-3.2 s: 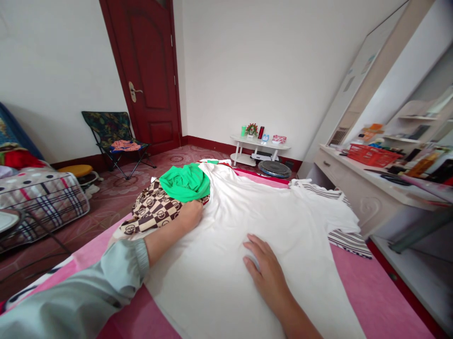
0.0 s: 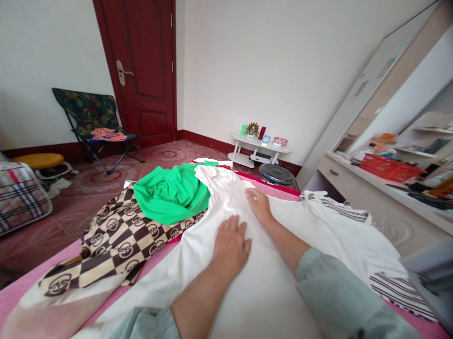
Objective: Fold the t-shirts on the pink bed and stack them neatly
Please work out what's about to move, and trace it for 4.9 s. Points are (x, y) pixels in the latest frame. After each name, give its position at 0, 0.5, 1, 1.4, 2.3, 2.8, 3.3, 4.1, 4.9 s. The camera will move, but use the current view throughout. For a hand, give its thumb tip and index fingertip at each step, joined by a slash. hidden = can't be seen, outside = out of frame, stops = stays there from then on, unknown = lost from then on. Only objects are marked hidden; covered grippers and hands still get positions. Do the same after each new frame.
white t-shirt: (253, 262) (257, 265) (257, 264) (253, 271) (253, 271) (253, 271) (253, 271) (253, 281) (234, 264)
left hand: (249, 240)/(246, 225) (250, 240)/(246, 225) (249, 239)/(247, 225) (249, 240)/(246, 225) (250, 242)/(247, 226) (251, 272)/(248, 243) (248, 293)/(248, 258) (246, 291)/(247, 258) (241, 270)/(248, 260)
right hand: (246, 197)/(246, 190) (283, 205)/(284, 199) (282, 200)/(284, 195) (260, 200)/(267, 194) outside/(335, 302) outside outside outside outside/(361, 328)

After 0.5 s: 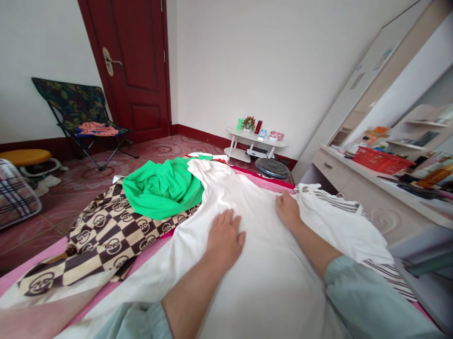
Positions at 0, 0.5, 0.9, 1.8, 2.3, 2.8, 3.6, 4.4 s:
white t-shirt: (252, 256) (252, 256) (248, 262) (248, 262) (248, 262) (248, 262) (248, 271) (229, 256)
left hand: (243, 233)/(240, 218) (242, 232)/(241, 218) (243, 233)/(240, 218) (243, 234)/(241, 219) (244, 263)/(241, 236) (240, 284)/(240, 250) (238, 282)/(240, 250) (232, 262)/(240, 252)
right hand: (277, 198)/(278, 192) (276, 193)/(278, 188) (255, 194)/(262, 188) (320, 335)/(324, 288) outside outside outside outside/(347, 314)

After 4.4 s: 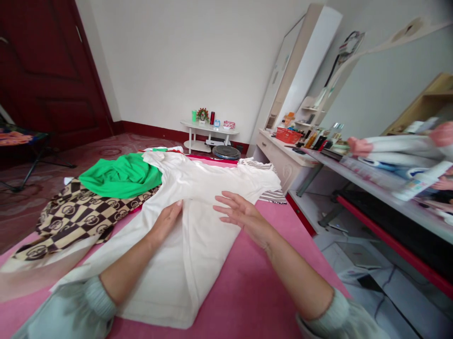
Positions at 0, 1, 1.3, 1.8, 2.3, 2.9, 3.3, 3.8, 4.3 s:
white t-shirt: (193, 217) (198, 217) (200, 217) (213, 229) (211, 226) (207, 221) (215, 214) (201, 200) (202, 197)
right hand: (229, 209)/(224, 195) (258, 204)/(256, 200) (278, 195)/(276, 191) (302, 193)/(294, 191) (231, 234)/(227, 229) (225, 239)/(219, 234) (224, 235)/(219, 233) (156, 175)/(149, 162) unknown

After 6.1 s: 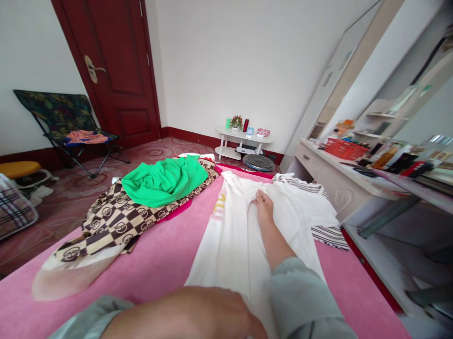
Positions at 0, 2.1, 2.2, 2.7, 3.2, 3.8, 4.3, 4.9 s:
white t-shirt: (256, 240) hidden (245, 225) (246, 227) (251, 227) (242, 222) (246, 223) (238, 220)

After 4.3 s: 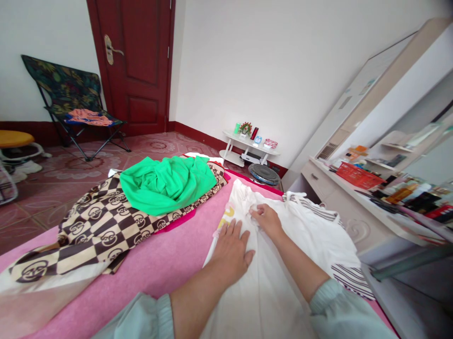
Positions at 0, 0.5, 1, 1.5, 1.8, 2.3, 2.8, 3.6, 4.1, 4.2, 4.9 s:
left hand: (254, 252)/(250, 232) (241, 241)/(245, 212) (249, 244)/(248, 225) (237, 231)/(238, 211) (241, 207)/(230, 197) (249, 214)/(249, 213) (250, 220)/(250, 219) (247, 219)/(248, 217) (244, 207)/(245, 212) (244, 207)/(244, 213) (241, 192)/(238, 188)
right hand: (253, 210)/(256, 208) (255, 211)/(252, 209) (255, 197)/(250, 194) (254, 205)/(254, 200) (253, 204)/(254, 200) (259, 203)/(259, 199) (253, 190)/(252, 192) unknown

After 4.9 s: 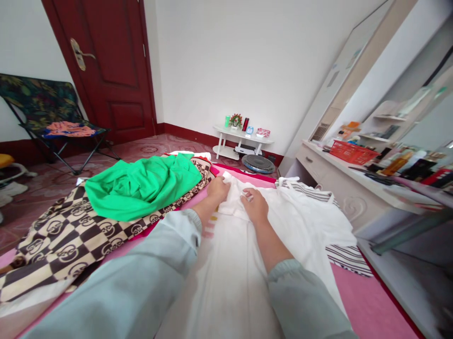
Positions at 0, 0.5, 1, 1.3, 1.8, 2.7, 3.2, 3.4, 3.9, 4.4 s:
left hand: (228, 184)/(225, 181) (231, 183)/(226, 186) (228, 181)/(225, 184) (231, 190)/(224, 183) (228, 194)/(228, 189) (237, 207)/(240, 198) (233, 198)/(232, 191) (226, 199)/(230, 191) (215, 234)/(212, 208) (186, 302)/(196, 285)
right hand: (245, 197)/(244, 193) (246, 198)/(243, 197) (250, 198)/(247, 197) (250, 198)/(248, 196) (254, 219)/(252, 206) (242, 222)/(238, 210) (246, 219)/(242, 216) (248, 220)/(242, 216) (250, 242)/(251, 221) outside

